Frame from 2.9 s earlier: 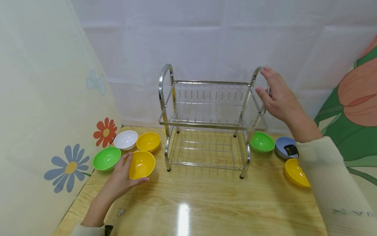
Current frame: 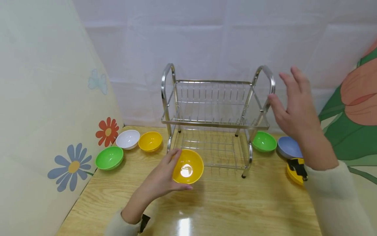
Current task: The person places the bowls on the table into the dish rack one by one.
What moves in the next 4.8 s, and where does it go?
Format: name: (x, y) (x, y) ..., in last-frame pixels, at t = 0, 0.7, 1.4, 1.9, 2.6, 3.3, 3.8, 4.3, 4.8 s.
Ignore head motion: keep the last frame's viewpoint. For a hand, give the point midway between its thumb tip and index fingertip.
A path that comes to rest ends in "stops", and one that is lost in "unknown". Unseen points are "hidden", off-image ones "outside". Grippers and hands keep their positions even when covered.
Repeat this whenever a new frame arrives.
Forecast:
small yellow bowl: (187, 167) (193, 168) (197, 170) (198, 169) (200, 166) (199, 165) (197, 163) (197, 160) (196, 157)
left hand: (188, 169) (193, 171) (197, 173) (199, 172) (201, 169) (202, 167) (202, 166) (197, 166) (179, 163)
right hand: (279, 83) (246, 141) (221, 157) (212, 160) (209, 158) (205, 155) (200, 151) (198, 146) (196, 141)

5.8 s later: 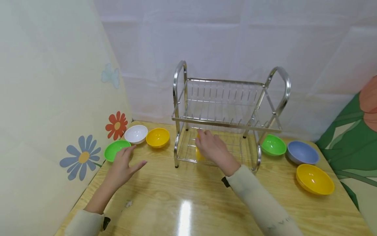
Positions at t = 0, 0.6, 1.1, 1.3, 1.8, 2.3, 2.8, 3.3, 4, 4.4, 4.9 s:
left hand: (141, 155) (126, 152) (119, 154) (117, 154) (110, 157) (110, 157) (114, 155) stops
right hand: (199, 133) (197, 133) (196, 136) (195, 137) (192, 138) (191, 139) (191, 139) (191, 138) (189, 135) (190, 134) (192, 133)

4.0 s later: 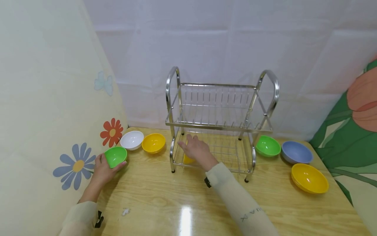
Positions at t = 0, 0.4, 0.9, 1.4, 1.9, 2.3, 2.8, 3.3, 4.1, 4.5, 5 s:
small green bowl: (115, 157) (115, 157) (114, 159) (114, 159) (123, 158) (132, 159) (141, 161) (150, 163) (160, 162) (163, 161) (167, 161)
left hand: (112, 159) (112, 159) (110, 161) (111, 161) (120, 160) (129, 160) (138, 163) (148, 165) (159, 164) (162, 163) (166, 163)
right hand: (185, 138) (185, 137) (187, 136) (191, 134) (189, 134) (183, 136) (177, 140) (173, 145) (168, 148) (170, 147) (172, 147)

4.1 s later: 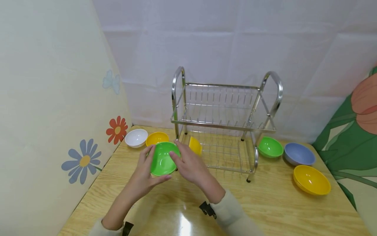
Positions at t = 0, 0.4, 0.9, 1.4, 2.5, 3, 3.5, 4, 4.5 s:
small green bowl: (164, 159) (167, 158) (171, 158) (175, 159) (195, 157) (204, 154) (208, 153) (211, 154) (208, 155)
left hand: (163, 161) (166, 160) (170, 160) (176, 161) (177, 160) (163, 155) (151, 146) (147, 144) (148, 144)
right hand: (172, 146) (174, 145) (177, 145) (181, 143) (194, 139) (203, 136) (208, 134) stops

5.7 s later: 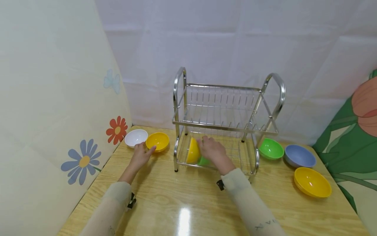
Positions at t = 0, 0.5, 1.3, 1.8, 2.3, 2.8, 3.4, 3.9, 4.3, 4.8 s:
small yellow bowl: (158, 142) (160, 142) (161, 141) (162, 141) (162, 141) (161, 143) (156, 142) (157, 144) (163, 146) (172, 151)
left hand: (150, 145) (154, 144) (161, 142) (161, 142) (161, 142) (160, 142) (154, 142) (156, 144) (162, 146) (171, 151)

